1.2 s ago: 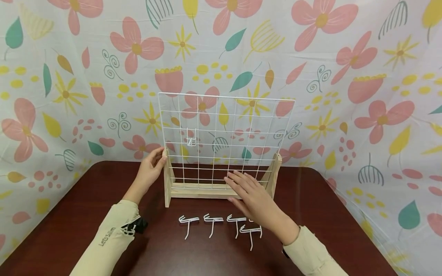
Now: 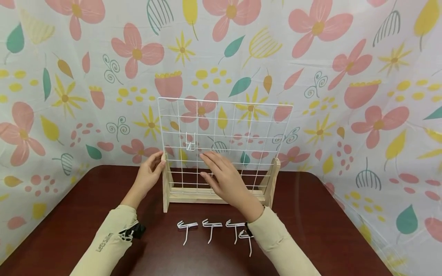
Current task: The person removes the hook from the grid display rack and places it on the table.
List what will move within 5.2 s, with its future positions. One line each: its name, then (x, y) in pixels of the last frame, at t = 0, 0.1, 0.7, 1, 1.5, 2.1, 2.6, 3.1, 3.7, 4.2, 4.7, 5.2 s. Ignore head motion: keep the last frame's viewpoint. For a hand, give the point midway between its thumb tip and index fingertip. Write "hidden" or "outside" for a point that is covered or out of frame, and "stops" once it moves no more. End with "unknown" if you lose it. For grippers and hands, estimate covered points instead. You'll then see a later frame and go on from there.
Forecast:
white metal display hook: (191, 144) (191, 144) (191, 144) (191, 144) (191, 144) (190, 141) (190, 141) (190, 139) (190, 138) (194, 141) (198, 147) (201, 155)
right hand: (207, 164) (204, 162) (201, 155) (198, 153) (193, 152) (191, 150) (190, 149) (192, 148) (192, 146) (197, 151) (202, 157) (205, 166)

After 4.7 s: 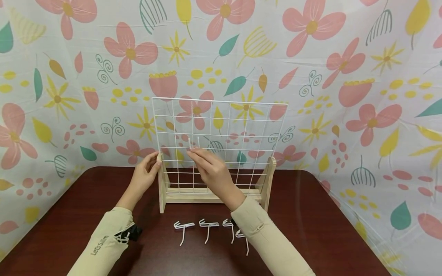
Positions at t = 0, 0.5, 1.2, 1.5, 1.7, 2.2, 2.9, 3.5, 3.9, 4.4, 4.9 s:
white metal display hook: (193, 146) (196, 155) (203, 170) (207, 175) (210, 180) (214, 194) (220, 216) (219, 229) (220, 233) (219, 237) (219, 238)
right hand: (197, 156) (200, 166) (207, 183) (212, 188) (217, 192) (226, 208) (229, 234) (231, 247) (230, 251) (229, 256) (227, 257)

